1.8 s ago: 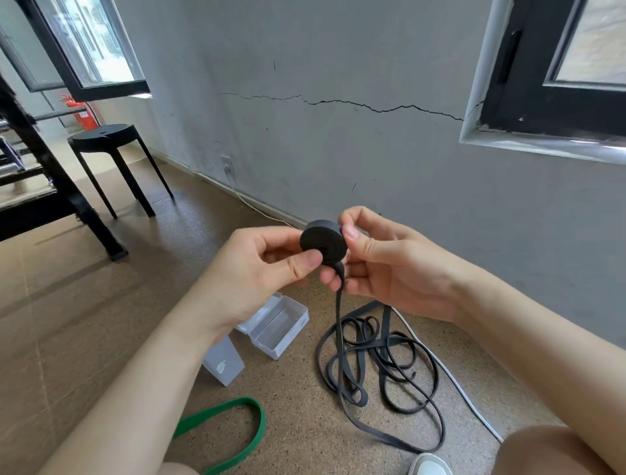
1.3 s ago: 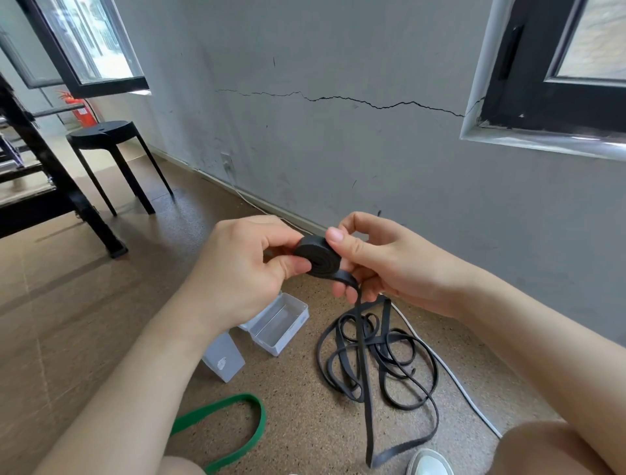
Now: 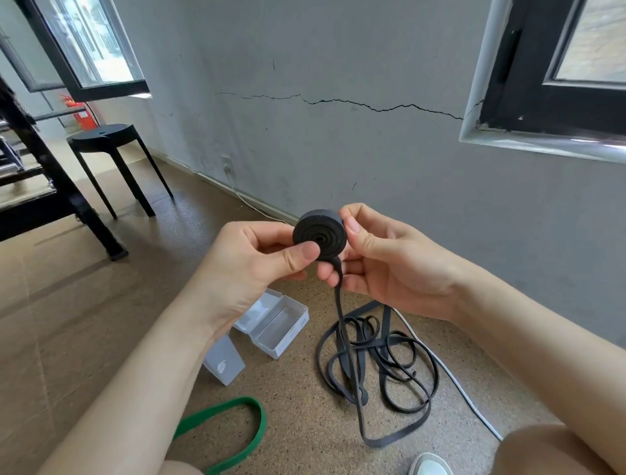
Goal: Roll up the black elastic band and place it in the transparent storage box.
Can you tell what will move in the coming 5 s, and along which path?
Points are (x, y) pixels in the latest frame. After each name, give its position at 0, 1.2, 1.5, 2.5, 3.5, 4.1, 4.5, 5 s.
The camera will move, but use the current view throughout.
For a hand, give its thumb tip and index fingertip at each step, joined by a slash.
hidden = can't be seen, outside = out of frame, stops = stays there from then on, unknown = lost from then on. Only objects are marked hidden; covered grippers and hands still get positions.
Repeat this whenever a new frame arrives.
black elastic band: (320, 236) (317, 262) (316, 263) (330, 245) (323, 243) (322, 262) (327, 234) (327, 229)
left hand: (327, 250)/(325, 241) (313, 269)/(325, 256) (308, 266)/(310, 259) (333, 261)/(326, 248) (327, 263)/(329, 244) (311, 267)/(312, 257) (334, 260)/(330, 246) (331, 244)/(328, 230)
right hand: (342, 224)/(336, 230) (331, 237)/(329, 288) (326, 255)/(323, 290) (339, 221)/(317, 270) (344, 230)/(321, 275) (335, 244)/(347, 286) (349, 219)/(339, 267) (351, 219)/(334, 264)

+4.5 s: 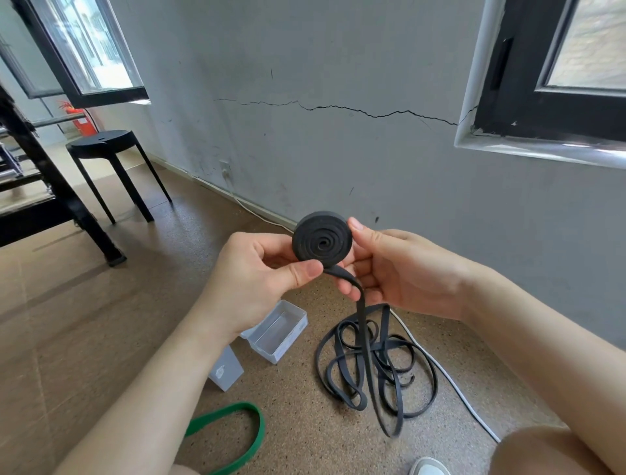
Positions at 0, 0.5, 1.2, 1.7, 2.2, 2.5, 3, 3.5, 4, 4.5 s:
black elastic band: (323, 240) (322, 235) (311, 265) (328, 236) (323, 261) (327, 243) (319, 251) (328, 225) (327, 247) (327, 225)
left hand: (329, 265)/(326, 251) (326, 250)/(323, 236) (303, 261)/(295, 259) (329, 255)/(329, 238) (313, 263)/(313, 257) (324, 260)/(329, 244) (309, 263)/(317, 255) (340, 256)/(335, 239) (322, 266)/(322, 249) (335, 256)/(333, 239)
right hand: (344, 225)/(335, 272) (345, 225)/(329, 270) (318, 255)/(325, 290) (354, 225)/(323, 257) (340, 248)/(333, 289) (351, 233)/(324, 275) (339, 236)/(333, 284) (361, 211)/(320, 260) (355, 221)/(358, 286) (357, 211)/(331, 260)

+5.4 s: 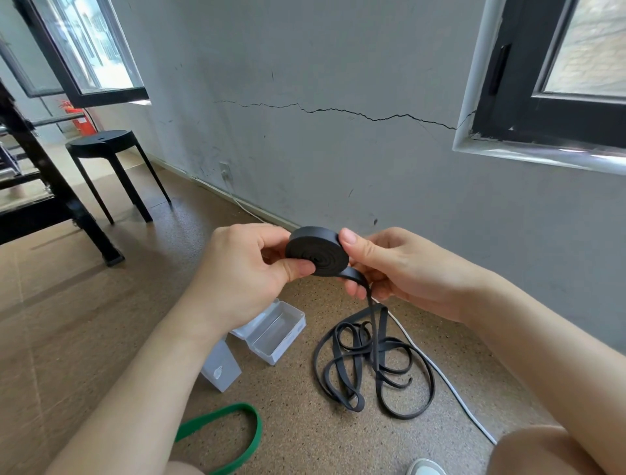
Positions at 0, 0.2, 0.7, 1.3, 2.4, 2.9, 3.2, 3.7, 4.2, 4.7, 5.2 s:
black elastic band: (318, 253) (319, 233) (313, 240) (323, 221) (317, 225) (317, 251) (323, 235) (315, 241) (320, 237) (321, 238) (324, 254)
left hand: (312, 264)/(316, 254) (321, 253)/(321, 239) (318, 259)/(316, 240) (325, 247)/(326, 239) (317, 254)/(324, 241) (310, 266)/(315, 248) (321, 257)/(319, 241) (317, 266)/(319, 241) (323, 264)/(318, 242) (322, 262)/(322, 244) (316, 271)/(318, 257)
right hand: (339, 237)/(334, 278) (340, 224)/(327, 267) (343, 230)/(332, 288) (351, 213)/(315, 264) (345, 213)/(307, 269) (335, 228)/(333, 290) (345, 225)/(325, 276) (343, 224)/(332, 290) (350, 226)/(329, 268) (347, 231)/(322, 277) (347, 234)/(334, 282)

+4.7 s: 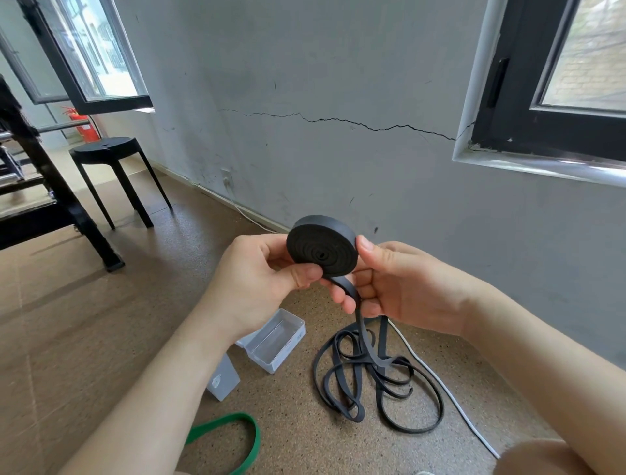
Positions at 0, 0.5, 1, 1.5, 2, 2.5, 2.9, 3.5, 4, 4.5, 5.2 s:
black elastic band: (323, 248) (326, 264) (328, 254) (326, 259) (318, 246) (328, 247) (325, 248) (325, 259) (316, 254) (318, 275) (316, 247)
left hand: (324, 271)/(324, 254) (318, 281)/(320, 266) (329, 276)/(328, 256) (317, 275)/(319, 260) (313, 272)/(315, 251) (321, 268)/(321, 249) (323, 274)/(324, 255) (310, 274)/(311, 260) (304, 267)/(309, 250) (301, 275)/(305, 266) (306, 259)/(306, 244)
right hand: (349, 241)/(324, 287) (349, 244)/(336, 291) (362, 234)/(338, 296) (346, 243)/(344, 288) (355, 230)/(337, 293) (351, 233)/(339, 276) (354, 226)/(323, 260) (351, 234)/(329, 261) (346, 236)/(346, 251) (330, 261)/(336, 267) (354, 225)/(337, 299)

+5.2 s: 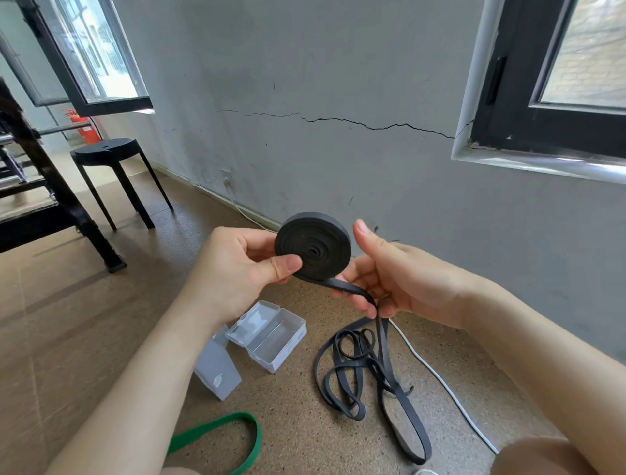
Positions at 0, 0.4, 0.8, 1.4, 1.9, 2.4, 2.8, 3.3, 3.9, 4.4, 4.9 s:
black elastic band: (313, 247) (314, 260) (323, 221) (322, 259) (319, 234) (321, 255) (322, 232) (320, 266) (327, 228) (321, 257) (319, 219)
left hand: (304, 259)/(303, 243) (300, 267)/(311, 254) (316, 249)/(320, 241) (298, 267)/(307, 253) (312, 260)/(319, 245) (305, 269)/(312, 254) (317, 261)/(321, 249) (298, 279)/(300, 271) (320, 257)/(323, 241) (296, 272)/(303, 257) (314, 244)/(322, 230)
right hand: (350, 224)/(334, 298) (338, 243)/(342, 293) (358, 211)/(311, 270) (343, 232)/(339, 291) (359, 218)/(322, 294) (348, 232)/(334, 294) (357, 209)/(321, 281) (343, 242)/(348, 299) (363, 207)/(320, 279) (352, 238)/(352, 299) (355, 209)/(325, 258)

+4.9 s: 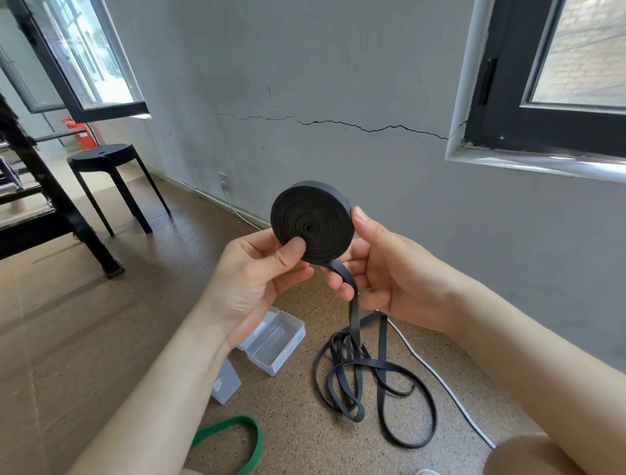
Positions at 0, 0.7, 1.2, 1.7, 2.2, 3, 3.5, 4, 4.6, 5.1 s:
black elastic band: (312, 223) (244, 237) (268, 227) (268, 251) (291, 223) (293, 255) (295, 230) (301, 267) (308, 221) (302, 261)
left hand: (307, 248)/(316, 234) (233, 258)/(232, 247) (263, 257)/(267, 244) (256, 271)/(259, 255) (278, 254)/(291, 245) (266, 258)/(278, 241) (288, 258)/(291, 246) (283, 274)/(294, 257) (309, 248)/(308, 238) (276, 264)/(287, 249)
right hand: (347, 213)/(320, 261) (375, 271)/(388, 306) (302, 310)/(279, 296) (304, 248)/(294, 303) (326, 213)/(287, 282) (322, 241)/(314, 297) (332, 217)/(302, 290) (324, 245)/(328, 301) (348, 208)/(302, 278) (328, 246)/(315, 264)

